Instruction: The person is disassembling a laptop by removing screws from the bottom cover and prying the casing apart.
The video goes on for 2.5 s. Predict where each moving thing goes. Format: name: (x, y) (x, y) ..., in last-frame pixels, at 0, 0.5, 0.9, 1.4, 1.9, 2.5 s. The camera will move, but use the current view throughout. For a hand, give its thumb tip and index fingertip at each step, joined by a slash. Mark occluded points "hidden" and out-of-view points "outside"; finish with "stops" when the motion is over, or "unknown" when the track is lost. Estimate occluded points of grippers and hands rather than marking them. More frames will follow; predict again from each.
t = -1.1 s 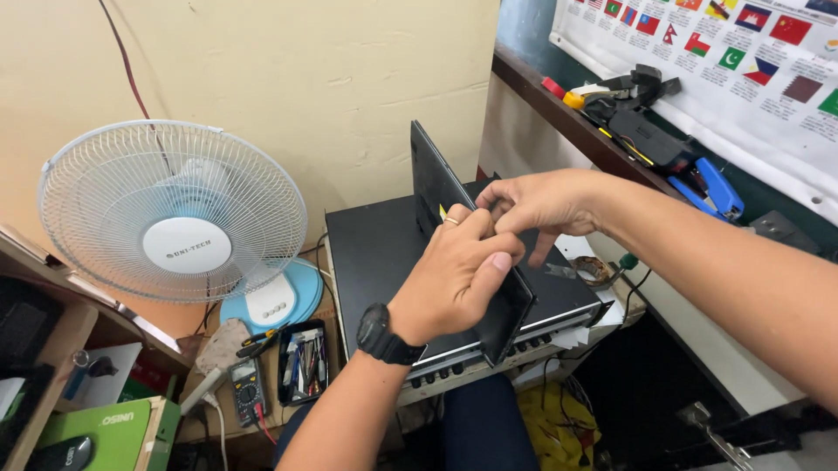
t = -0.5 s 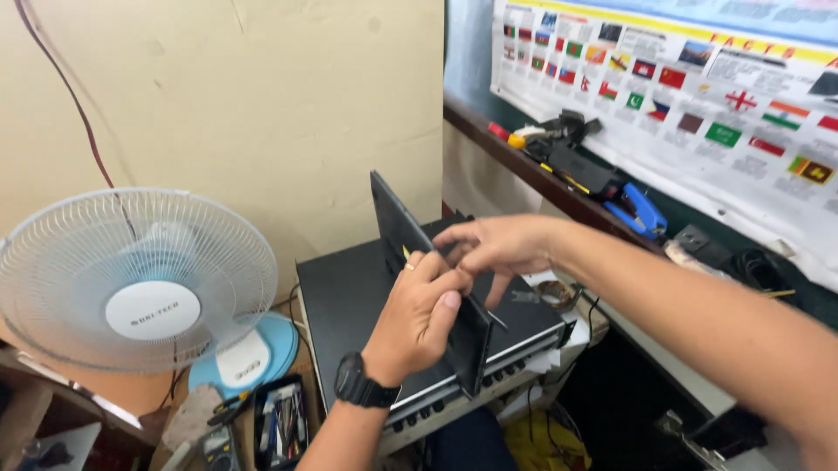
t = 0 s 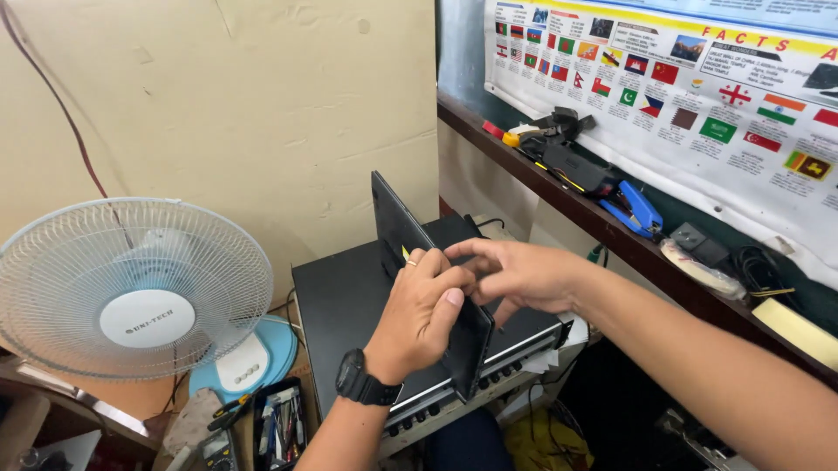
black laptop: (429, 281) (420, 284) (417, 289) (415, 284) (434, 278) (447, 277)
left hand: (459, 291)/(469, 297) (430, 288)/(454, 301) (393, 272)/(417, 262) (405, 266)/(416, 227) (411, 274)/(388, 248) (413, 297)/(396, 291)
right hand: (476, 300)/(449, 254) (468, 305)/(430, 265) (455, 302)/(427, 269) (443, 286)/(429, 261) (476, 266)/(445, 245) (497, 258)/(467, 233)

